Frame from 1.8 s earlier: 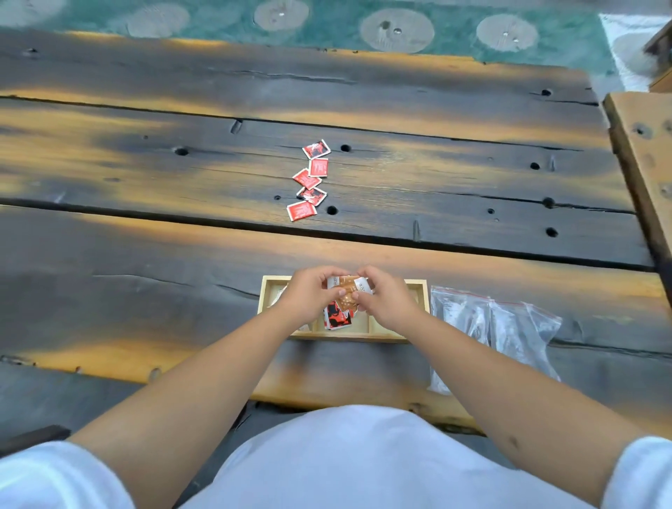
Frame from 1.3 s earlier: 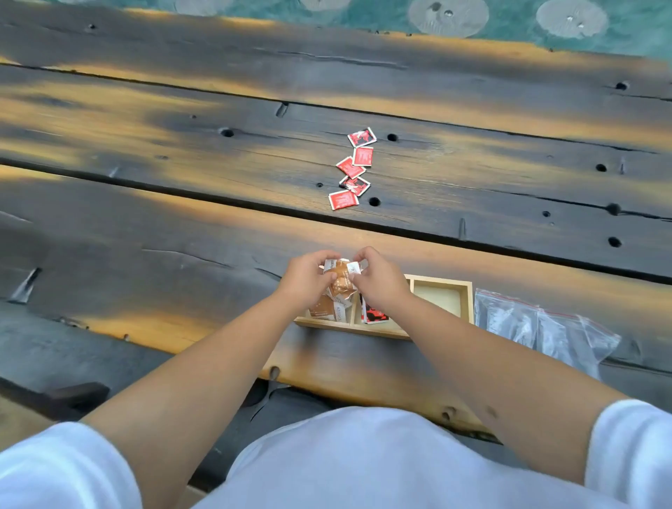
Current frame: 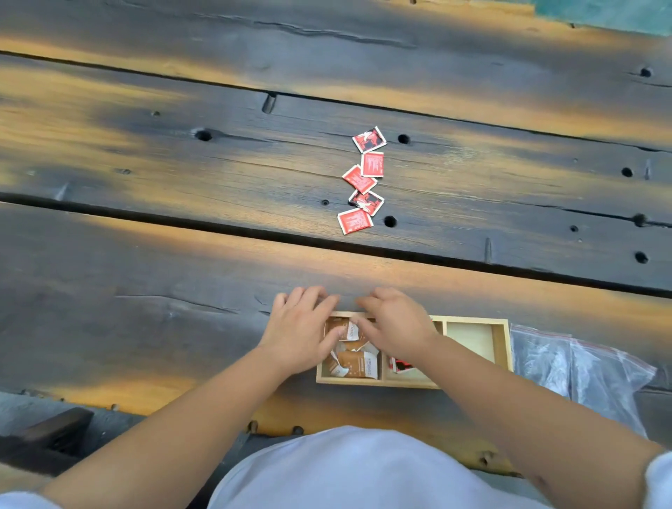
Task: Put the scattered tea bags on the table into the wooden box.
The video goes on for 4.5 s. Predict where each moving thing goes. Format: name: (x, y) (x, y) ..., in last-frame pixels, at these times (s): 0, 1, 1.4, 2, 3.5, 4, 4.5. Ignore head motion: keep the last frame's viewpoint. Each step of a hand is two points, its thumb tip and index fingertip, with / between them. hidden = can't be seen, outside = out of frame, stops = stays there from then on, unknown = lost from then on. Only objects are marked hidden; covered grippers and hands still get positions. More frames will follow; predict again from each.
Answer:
bunch of red tea bags: (363, 180) (366, 182) (362, 188) (357, 200) (414, 306) (418, 342) (418, 344)
left hand: (342, 324)/(336, 297) (368, 206)/(373, 185) (352, 221)/(360, 200) (354, 218)/(352, 212) (412, 302)/(411, 281) (407, 343)/(405, 329) (411, 362)/(414, 331)
right hand: (354, 314)/(356, 301) (373, 164)/(368, 148) (370, 180)/(368, 161) (359, 207)/(368, 190) (426, 311)/(426, 307) (431, 350)/(425, 335) (431, 364)/(426, 343)

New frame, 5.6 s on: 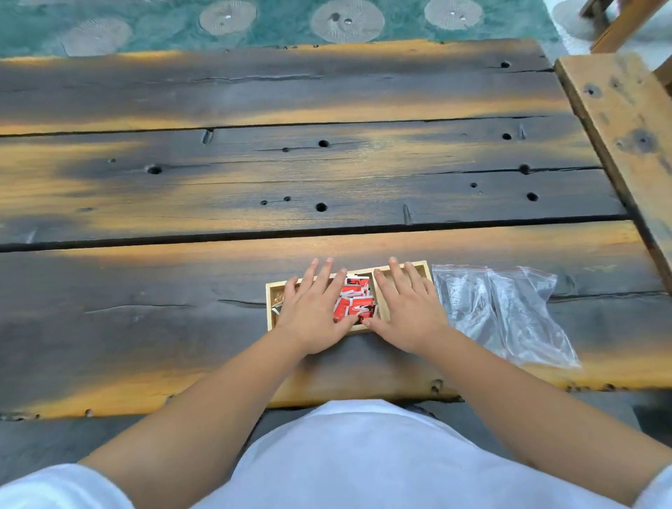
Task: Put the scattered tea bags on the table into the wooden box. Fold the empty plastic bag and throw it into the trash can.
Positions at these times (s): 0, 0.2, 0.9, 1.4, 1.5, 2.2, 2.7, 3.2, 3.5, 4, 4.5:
clear plastic zip bag: (528, 315) (528, 315) (528, 315) (528, 315) (528, 315) (526, 319) (530, 307) (491, 292) (464, 314) (462, 325) (473, 326)
clear plastic zip bag: (465, 310) (465, 310) (465, 310) (465, 310) (465, 310) (465, 310) (465, 310) (465, 310) (465, 310) (465, 327) (479, 328)
left hand: (357, 312)/(342, 266) (351, 323)/(337, 268) (440, 351)/(445, 300) (545, 383)/(534, 333) (540, 390)/(530, 343) (554, 283)/(540, 259) (551, 253)/(542, 261) (486, 242)/(481, 239) (465, 262)/(467, 262) (460, 283)/(456, 269) (466, 279)/(468, 276)
right hand: (363, 317)/(377, 267) (362, 328)/(386, 275) (456, 345)/(476, 301) (529, 320)/(515, 284) (531, 314)/(515, 280) (556, 332)/(565, 331) (575, 327)/(584, 330) (546, 315)/(552, 312) (504, 349)/(507, 353) (485, 313)/(501, 308) (494, 318)/(501, 310)

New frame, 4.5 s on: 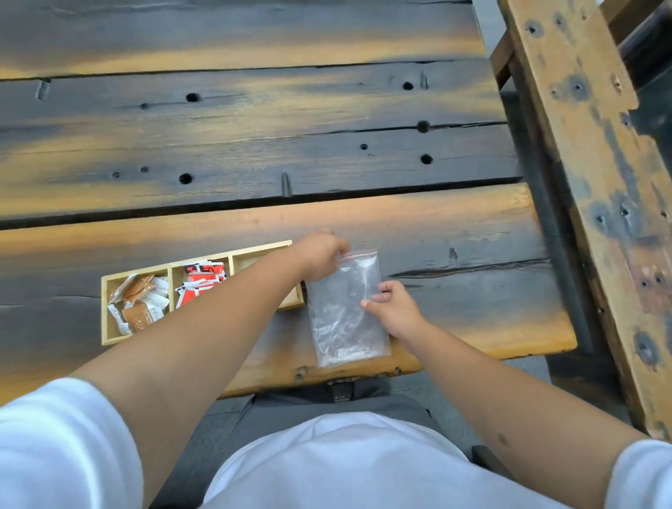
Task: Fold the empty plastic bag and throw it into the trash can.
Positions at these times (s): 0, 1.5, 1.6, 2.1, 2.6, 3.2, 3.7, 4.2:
clear plastic zip bag: (348, 307) (308, 308) (285, 319) (64, 478) outside outside (67, 447) (91, 432)
clear plastic zip bag: (348, 312) (311, 313) (290, 324) (77, 471) outside outside (70, 446) (93, 431)
left hand: (333, 260)/(340, 256) (263, 322)/(266, 320) (237, 339)/(242, 329) outside outside outside (65, 473)/(62, 472) (88, 438)/(94, 441)
right hand: (360, 301)/(375, 290) (333, 289)/(340, 288) (309, 298)/(305, 295) (37, 432)/(53, 422) outside outside (79, 423)/(79, 420) (102, 414)/(114, 401)

